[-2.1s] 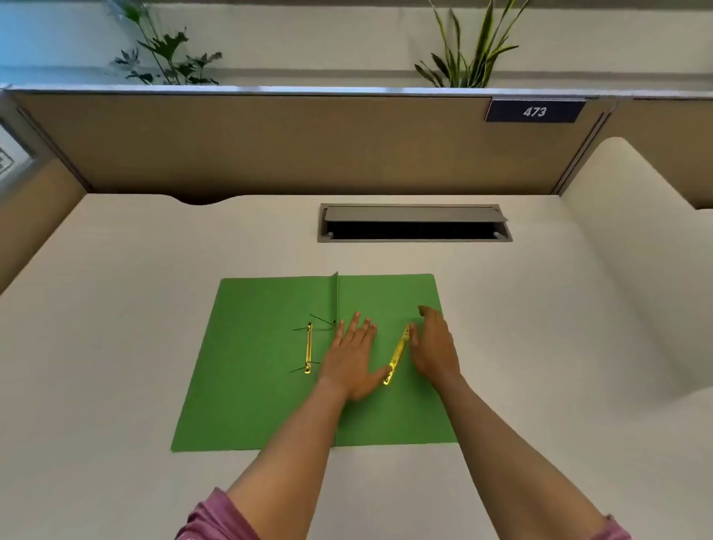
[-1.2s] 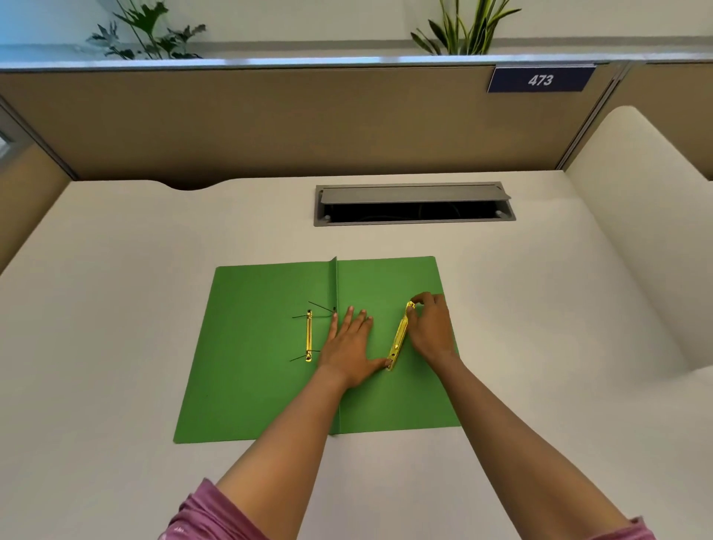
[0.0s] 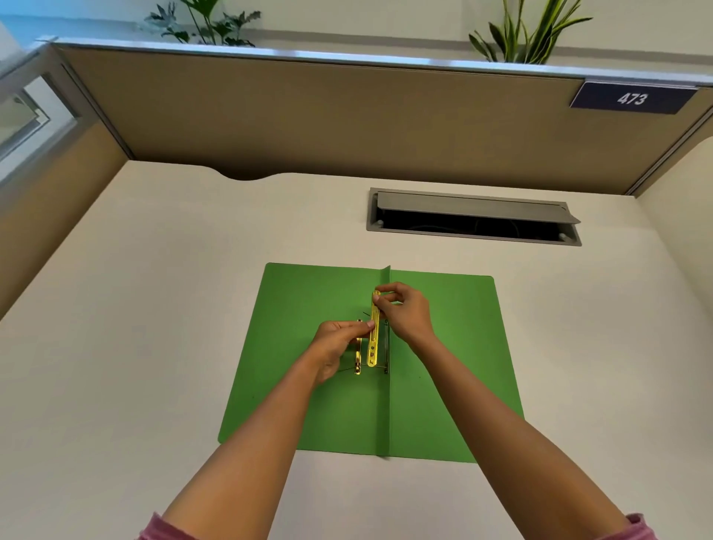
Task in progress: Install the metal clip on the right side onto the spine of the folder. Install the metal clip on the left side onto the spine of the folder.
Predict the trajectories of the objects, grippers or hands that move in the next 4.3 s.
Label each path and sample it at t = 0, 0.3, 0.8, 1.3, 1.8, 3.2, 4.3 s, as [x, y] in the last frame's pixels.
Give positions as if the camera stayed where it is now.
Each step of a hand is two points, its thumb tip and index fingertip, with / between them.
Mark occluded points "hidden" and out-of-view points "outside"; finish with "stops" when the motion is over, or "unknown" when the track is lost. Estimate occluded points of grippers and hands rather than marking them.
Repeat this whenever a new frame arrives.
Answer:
gold metal clip bar: [374, 328] [373, 329] [369, 328] [369, 330] [371, 332] [373, 335] [385, 349]
left hand: [375, 327]/[375, 333] [374, 329]/[373, 331] [370, 328]/[369, 330] [371, 331]/[369, 332] [371, 332]/[369, 334] [375, 336]/[373, 336] [377, 350]/[380, 336]
right hand: [376, 297]/[378, 292] [385, 293]/[380, 293] [377, 320]/[372, 315] [379, 318]/[376, 311] [380, 333]/[382, 328] [381, 362]/[380, 361] [400, 356]/[397, 357]

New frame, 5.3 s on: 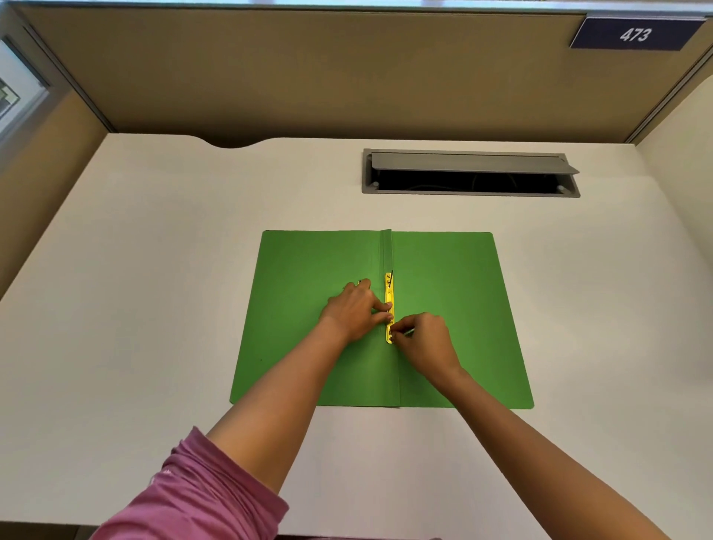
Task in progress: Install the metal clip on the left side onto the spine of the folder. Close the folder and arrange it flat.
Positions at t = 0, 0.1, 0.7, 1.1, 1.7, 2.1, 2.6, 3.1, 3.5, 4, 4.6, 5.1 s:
left hand: [392, 314]/[387, 308] [394, 315]/[385, 309] [393, 312]/[378, 303] [393, 316]/[381, 303] [394, 320]/[385, 304] [393, 319]/[387, 294] [393, 319]/[386, 289] [393, 319]/[383, 292] [394, 319]/[381, 292] [393, 318]/[382, 290] [392, 318]/[386, 289] [383, 313]/[372, 296]
right hand: [396, 335]/[390, 333] [397, 335]/[392, 338] [399, 334]/[389, 322] [402, 347]/[389, 342] [403, 341]/[401, 344] [396, 286]/[395, 279] [392, 283]/[394, 280] [389, 281]/[390, 277] [385, 272]/[388, 270] [385, 270]/[401, 261] [432, 298]/[428, 284] [422, 341]/[440, 309]

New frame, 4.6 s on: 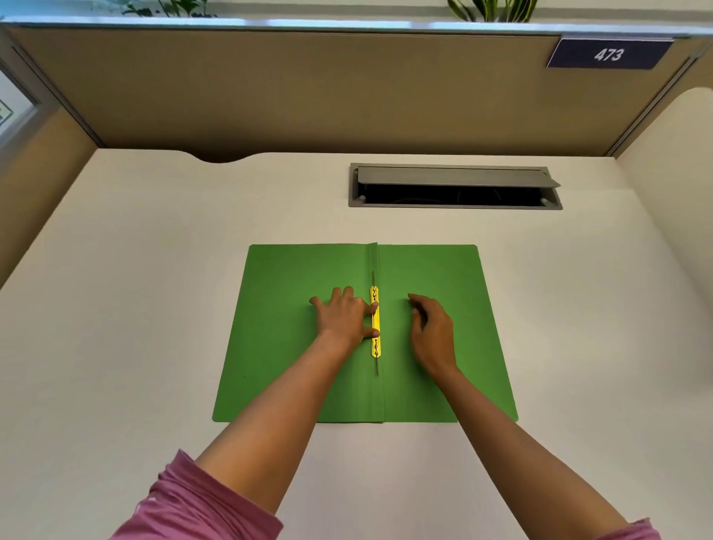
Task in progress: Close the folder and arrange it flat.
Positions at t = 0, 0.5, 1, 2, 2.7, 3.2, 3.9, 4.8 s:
green folder: [365, 331] [365, 331] [365, 331] [365, 331] [365, 331] [372, 324] [412, 323] [440, 318]
left hand: [378, 332]/[372, 302] [368, 327]/[357, 310] [286, 332]/[242, 329] [279, 355]/[229, 356] [243, 327]/[220, 346] [256, 251]/[275, 279] [361, 263]/[367, 278] [415, 339]/[398, 302]
right hand: [417, 311]/[414, 297] [407, 355]/[425, 322] [408, 358]/[426, 325] [409, 360]/[426, 327] [409, 359]/[426, 327] [408, 360]/[427, 326] [419, 295]/[419, 283] [505, 278]/[515, 276]

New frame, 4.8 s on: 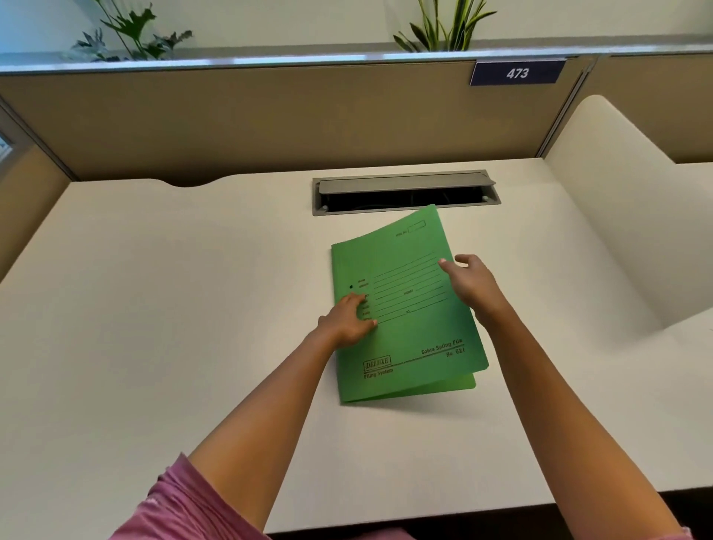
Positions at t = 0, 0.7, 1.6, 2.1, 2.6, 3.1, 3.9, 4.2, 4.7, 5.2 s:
green folder: [403, 308] [397, 320] [397, 320] [396, 317] [357, 291] [294, 268] [232, 249] [227, 245] stops
left hand: [376, 321]/[360, 293] [372, 351]/[363, 303] [357, 309]/[331, 313] [362, 320]/[361, 309] [319, 296]/[318, 287] [261, 279]/[251, 283] [221, 265]/[173, 259] [223, 271]/[171, 253] [238, 276]/[193, 259] [246, 279]/[203, 260]
right hand: [443, 257]/[455, 256] [434, 322]/[447, 301] [421, 331]/[435, 303] [422, 324]/[438, 301] [410, 309]/[417, 293] [344, 284]/[351, 261] [255, 280]/[282, 248] [244, 283]/[274, 243] [243, 275]/[269, 248] [245, 275]/[268, 250]

